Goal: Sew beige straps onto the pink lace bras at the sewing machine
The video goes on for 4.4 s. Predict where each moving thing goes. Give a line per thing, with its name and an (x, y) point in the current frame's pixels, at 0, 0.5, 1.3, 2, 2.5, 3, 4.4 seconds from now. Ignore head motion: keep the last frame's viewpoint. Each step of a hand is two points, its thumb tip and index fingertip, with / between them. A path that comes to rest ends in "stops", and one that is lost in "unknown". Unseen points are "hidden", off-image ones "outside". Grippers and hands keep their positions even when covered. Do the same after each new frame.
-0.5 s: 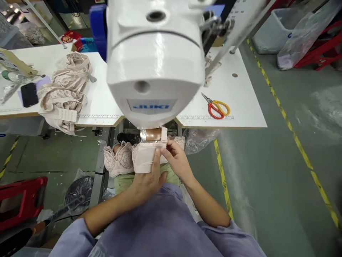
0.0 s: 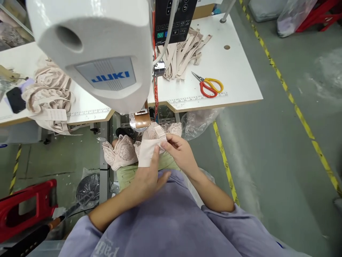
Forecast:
pink lace bra: (150, 146) (151, 146) (147, 149) (147, 144) (141, 148) (138, 150) (134, 148)
red and yellow scissors: (208, 85) (208, 85) (208, 85) (208, 85) (203, 89) (165, 166) (152, 163)
left hand: (168, 171)/(157, 147) (151, 157)/(159, 144) (150, 158)/(153, 166) (145, 151)/(145, 161) (135, 149)/(138, 155) (133, 150)/(136, 158) (132, 152)/(132, 162)
right hand: (161, 142)/(159, 143) (158, 151)/(158, 155) (158, 156)/(152, 154) (149, 157)/(147, 157) (206, 92)/(212, 87) (172, 174)/(170, 162) (156, 168)/(153, 158)

